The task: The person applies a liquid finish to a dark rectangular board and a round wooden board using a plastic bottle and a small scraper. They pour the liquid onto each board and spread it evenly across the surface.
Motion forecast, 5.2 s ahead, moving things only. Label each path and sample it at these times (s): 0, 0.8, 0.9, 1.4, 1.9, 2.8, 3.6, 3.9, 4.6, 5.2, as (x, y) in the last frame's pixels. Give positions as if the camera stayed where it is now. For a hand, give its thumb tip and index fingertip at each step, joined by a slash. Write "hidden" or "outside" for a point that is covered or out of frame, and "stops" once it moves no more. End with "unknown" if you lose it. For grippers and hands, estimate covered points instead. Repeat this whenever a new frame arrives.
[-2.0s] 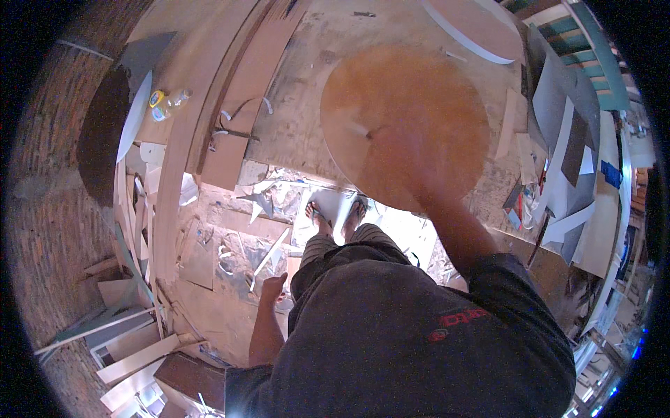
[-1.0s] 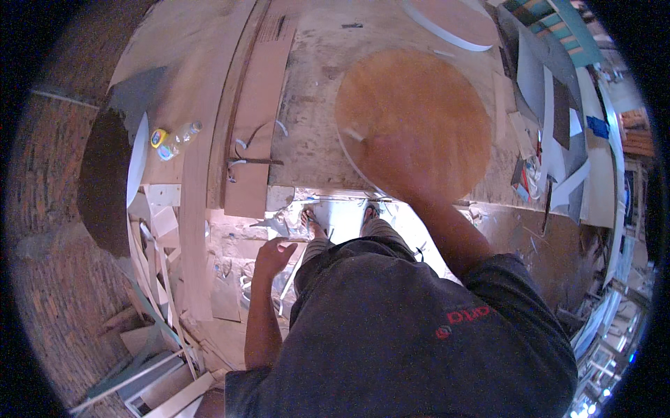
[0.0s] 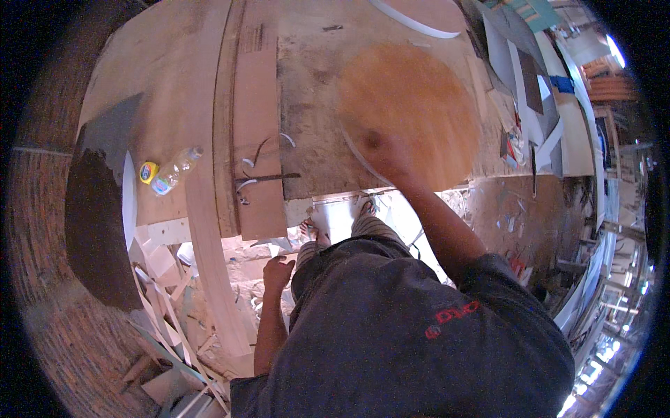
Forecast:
small flat scraper: (363, 134) (385, 134) (392, 139) (372, 169) (402, 122) (474, 138) (504, 167) (503, 147) (531, 175) (529, 186)
clear plastic bottle: (176, 171) (176, 171) (176, 171) (176, 171) (176, 171) (176, 171) (172, 161) (206, 117) (371, 54) (398, 60)
left hand: (294, 262)/(284, 256) (287, 278)/(276, 276) (286, 279)/(276, 277) (285, 280)/(275, 278) (291, 286)/(280, 284) (192, 221)/(174, 205) (172, 176)/(157, 157) (198, 148)/(187, 108) (387, 53)/(403, 45) (419, 65)/(422, 62)
right hand: (363, 142)/(363, 133) (382, 149)/(380, 140) (403, 155)/(401, 148) (389, 176)/(382, 169) (417, 130)/(410, 124) (475, 148)/(473, 142) (502, 174)/(502, 170) (504, 154)/(502, 149) (532, 182)/(529, 179) (531, 193)/(526, 190)

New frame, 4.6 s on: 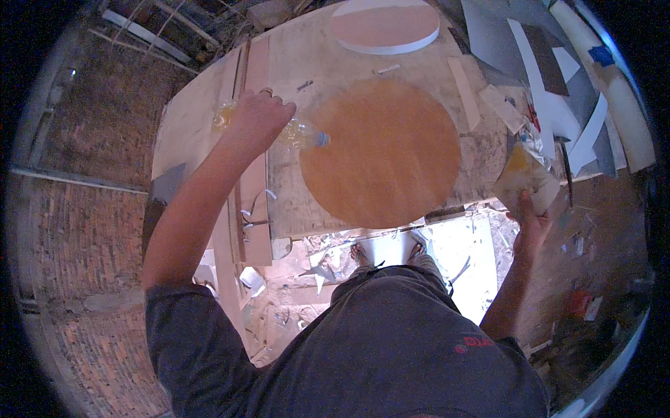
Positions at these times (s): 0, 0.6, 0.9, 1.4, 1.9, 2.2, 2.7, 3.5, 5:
small flat scraper: (527, 182) (538, 197) (541, 199) stops
clear plastic bottle: (270, 125) (295, 119) (295, 119) (293, 121) (287, 124) (288, 126) (291, 124) (292, 124) (290, 135)
left hand: (269, 124)/(284, 108) (301, 118)/(309, 111) (299, 114)/(306, 111) (298, 117)/(303, 115) (279, 136)/(297, 115) (290, 126)/(297, 120) (283, 140)/(297, 116) (284, 136)/(297, 116) (280, 149)/(290, 132)
right hand: (526, 192)/(529, 188) (538, 206)/(538, 203) (542, 210)/(541, 207) (542, 215)/(542, 211) (542, 212)/(542, 208) stops

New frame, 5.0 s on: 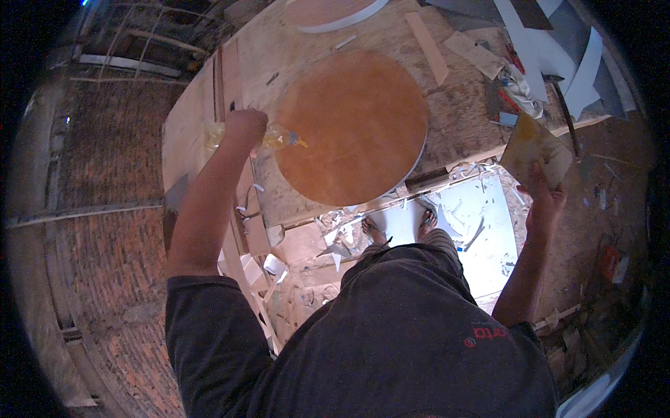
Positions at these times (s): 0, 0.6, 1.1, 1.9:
small flat scraper: (536, 154) (497, 138) (374, 128) (382, 138)
clear plastic bottle: (251, 136) (314, 118) (300, 142) (190, 215)
left hand: (246, 150)/(253, 132) (301, 136)/(303, 108) (302, 166)/(301, 141) (200, 218)/(190, 207)
right hand: (536, 166)/(540, 161) (500, 157)/(499, 144) (391, 152)/(381, 125) (386, 145)/(383, 132)

